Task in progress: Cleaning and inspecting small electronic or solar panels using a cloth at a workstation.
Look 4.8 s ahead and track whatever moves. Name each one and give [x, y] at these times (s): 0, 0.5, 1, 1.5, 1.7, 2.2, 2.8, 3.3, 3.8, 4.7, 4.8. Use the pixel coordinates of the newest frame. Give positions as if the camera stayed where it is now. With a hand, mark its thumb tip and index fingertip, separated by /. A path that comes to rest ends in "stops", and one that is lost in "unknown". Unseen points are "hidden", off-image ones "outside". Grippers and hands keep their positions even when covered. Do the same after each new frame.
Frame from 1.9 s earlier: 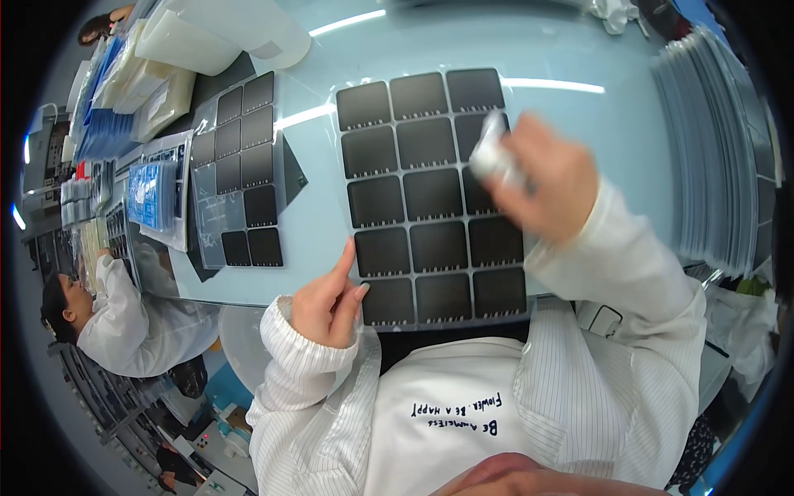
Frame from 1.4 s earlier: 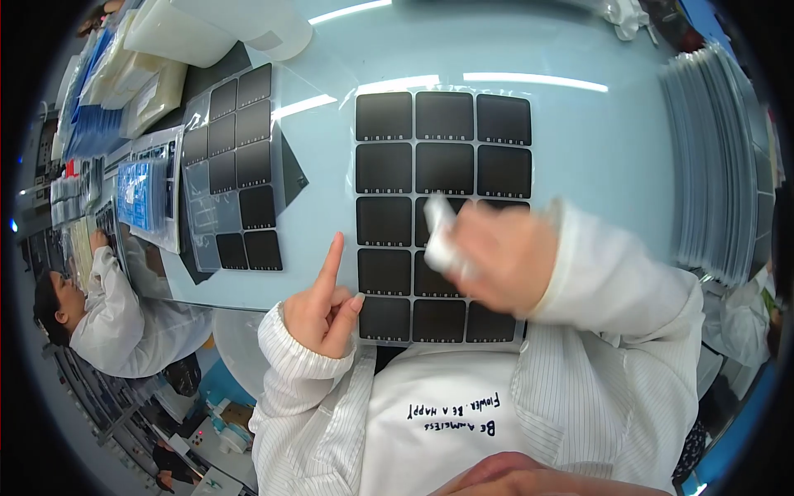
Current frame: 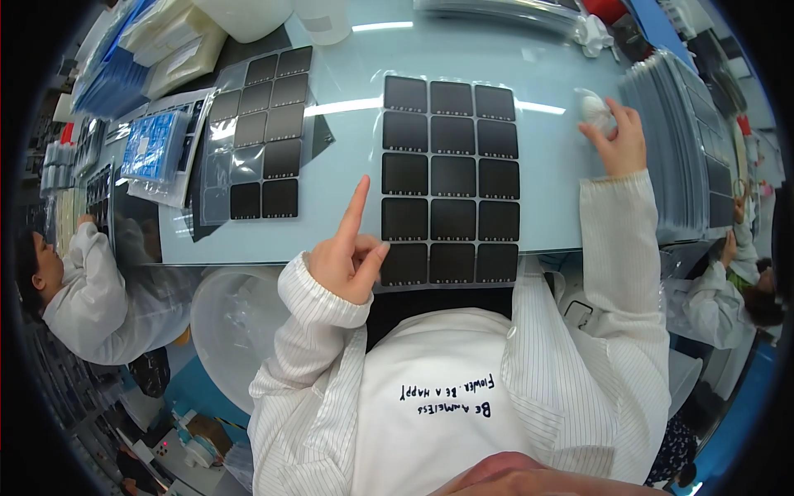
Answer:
white wiping cloth: [595, 113] [625, 134] stops
clear sheet of dark panels: [452, 179] [476, 192] [645, 147] [703, 144] [698, 138] stops
clear sheet of dark panels: hidden outside outside outside outside outside outside [452, 138] [463, 187] [488, 198] [488, 199]
small dark square panel: hidden hidden hidden hidden hidden hidden hidden hidden [463, 231] [478, 253] [477, 254]
left hand: [375, 252]/[360, 183] [456, 291]/[460, 230] [439, 259]/[449, 220] [425, 196]/[430, 179] [424, 194]/[431, 178] [426, 198]/[437, 183] [428, 192]/[441, 180] [411, 186]/[424, 169] [398, 185]/[402, 146] [420, 232]/[419, 210] [420, 235]/[421, 214]
right hand: [589, 116]/[603, 103] [556, 284]/[539, 281] [707, 225]/[705, 241] [731, 212]/[727, 210] [731, 209]/[730, 202] [747, 215]/[749, 213] [490, 13]/outside [547, 121]/[534, 105] [561, 146]/[562, 115] [581, 176]/[576, 157] [581, 176]/[576, 158]

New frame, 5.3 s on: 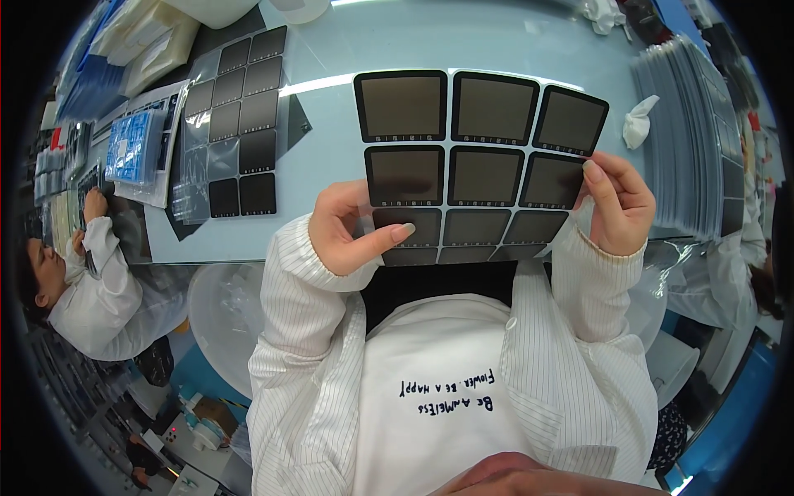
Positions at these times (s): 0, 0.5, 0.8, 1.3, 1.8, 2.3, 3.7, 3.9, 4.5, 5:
clear sheet of dark panels: [479, 198] [474, 198] [473, 198] [470, 201] [473, 189] [477, 188] [561, 208] [559, 208] [527, 200] [500, 193]
small dark square panel: [466, 254] [466, 255] [466, 256] [465, 260] [468, 253] [466, 260] [532, 277] [529, 278] [501, 274] [478, 271]
left hand: [401, 234]/[403, 221] [390, 233]/[404, 208] [388, 230]/[399, 207] [383, 229]/[392, 204] [376, 218]/[361, 232] [376, 205]/[352, 231] [439, 277]/[426, 281] [432, 279]/[408, 288] [394, 266]/[391, 267] [359, 255]/[356, 263]
right hand: [589, 173]/[586, 151] [588, 176]/[587, 154] [588, 176]/[586, 154] [595, 169]/[586, 153] [612, 143]/[608, 128] [619, 152]/[622, 129] [693, 155]/[686, 126] [700, 155]/[688, 121] [694, 140]/[683, 99] [685, 126]/[672, 86]

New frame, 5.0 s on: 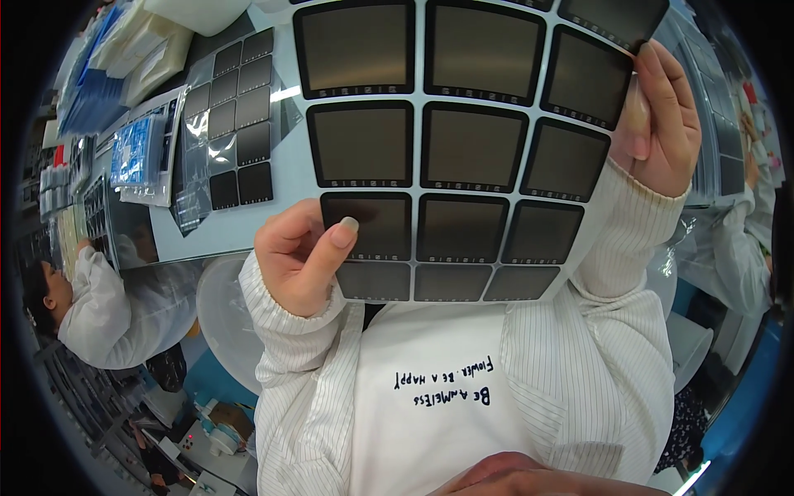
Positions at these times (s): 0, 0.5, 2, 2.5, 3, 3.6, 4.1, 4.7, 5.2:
clear sheet of dark panels: [473, 146] [445, 128] [543, 71] [556, 69] [505, 70] [466, 114] [469, 126] [462, 136] [441, 131]
small dark square panel: [462, 228] [444, 217] [533, 125] [548, 99] [499, 99] [473, 161] [477, 180] [468, 195] [446, 174]
left hand: [346, 223]/[346, 235] [312, 217]/[325, 210] [382, 232]/[386, 235] [374, 215]/[374, 229] [339, 219]/[330, 180] [344, 187]/[348, 230] [352, 204]/[352, 245] [350, 221]/[347, 258] [380, 205]/[356, 224]
right hand: [659, 73]/[639, 36] [641, 40]/[629, 23] unknown

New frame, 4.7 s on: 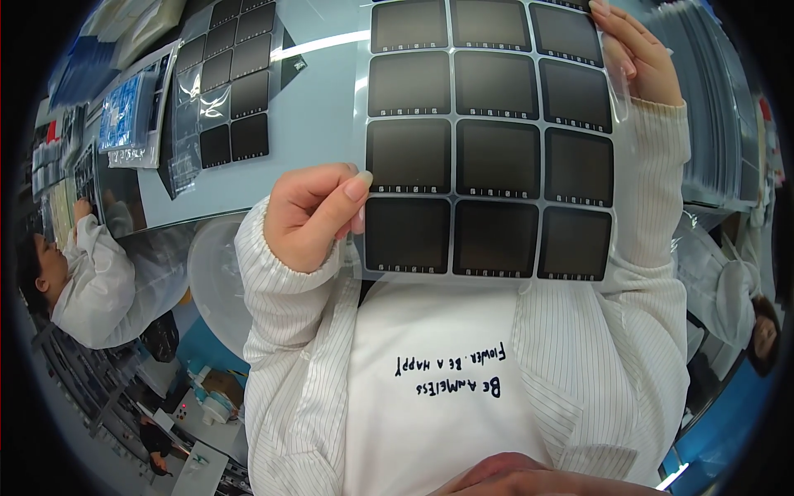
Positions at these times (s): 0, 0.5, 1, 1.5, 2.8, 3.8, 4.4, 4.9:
clear sheet of dark panels: [495, 92] [464, 88] [448, 79] [440, 82] [474, 87] [465, 80] stops
small dark square panel: [498, 159] [468, 135] [451, 128] [441, 128] hidden hidden hidden hidden
left hand: [358, 179]/[352, 223] [391, 164]/[363, 184] [452, 148]/[400, 157] [438, 135]/[396, 156] [268, 184]/[274, 191] [327, 262]/[343, 234] [252, 214]/[272, 186] [207, 208]/[219, 174]
right hand: [607, 13]/[596, 9] [533, 55]/[524, 82] [503, 137]/[504, 151] [478, 152]/[476, 146] [572, 130]/[545, 110] [561, 128]/[543, 107] [566, 122]/[543, 107] [566, 123]/[544, 105]

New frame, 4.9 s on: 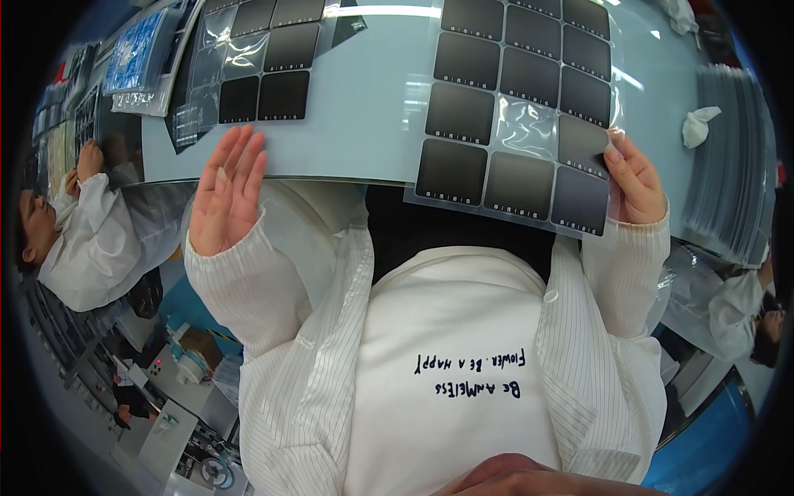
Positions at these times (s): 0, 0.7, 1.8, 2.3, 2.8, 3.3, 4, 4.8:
clear sheet of dark panels: [528, 82] [516, 136] [506, 128] [517, 149] [527, 176] [527, 186] [533, 131] [553, 67]
partly filled clear sheet of panels: [254, 27] [254, 27] [254, 27] [254, 27] [254, 27] [254, 27] [254, 27] [275, 31]
small dark square panel: [238, 99] [238, 99] [238, 99] [238, 99] [238, 99] [238, 99] [252, 106] [267, 113]
left hand: [221, 171]/[237, 133] [157, 183]/[187, 142] [381, 44]/[370, 15] outside/[403, 50] [350, 8]/[397, 86] [342, 20]/[409, 85] [233, 65]/[275, 55] [226, 106]/[213, 83]
right hand: [613, 153]/[594, 129] [590, 208]/[582, 175] [595, 68]/[578, 59] [626, 107]/[605, 89] [628, 126]/[612, 126] [635, 145]/[622, 147] [650, 97]/[630, 77] [644, 123]/[652, 86]

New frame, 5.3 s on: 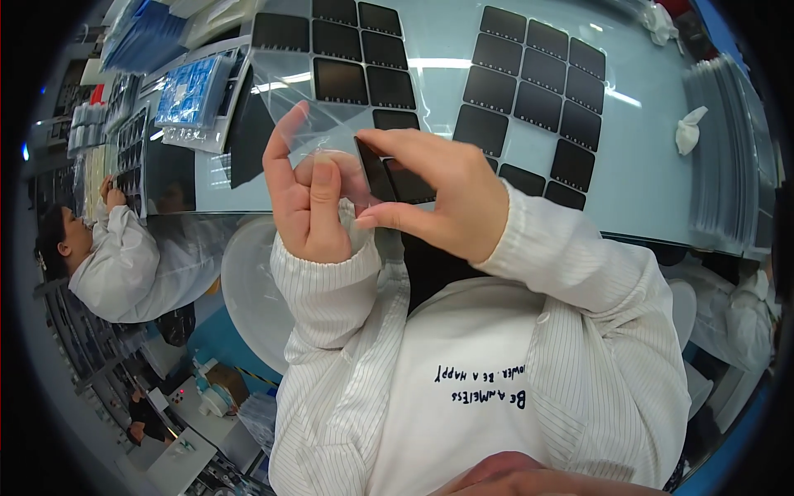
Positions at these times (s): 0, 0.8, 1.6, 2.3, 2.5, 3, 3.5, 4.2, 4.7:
white wiping cloth: [689, 131] [689, 131] [689, 131] [689, 131] [689, 131] [689, 131] [672, 112] [538, 94] [434, 137]
partly filled clear sheet of panels: [337, 83] [336, 77] [318, 79] [322, 75] stops
small dark square panel: [375, 170] [382, 128] [600, 95] [529, 143] [527, 144] [536, 130] [536, 130] [536, 130] hidden
left hand: [324, 159]/[296, 112] [311, 150]/[289, 112] [270, 137]/[246, 123] [279, 147]/[252, 127] [340, 157]/[321, 122] [483, 189]/[473, 114] [494, 173]/[472, 105] [426, 152]/[444, 96] [412, 139]/[399, 74]
right hand: [367, 223]/[367, 135] [367, 153]/[358, 99] [586, 116]/[604, 57] [509, 168]/[527, 138] [508, 169]/[526, 138] [688, 134]/[706, 122] [670, 115]/[677, 104] [547, 113]/[554, 88] [452, 156]/[457, 131]

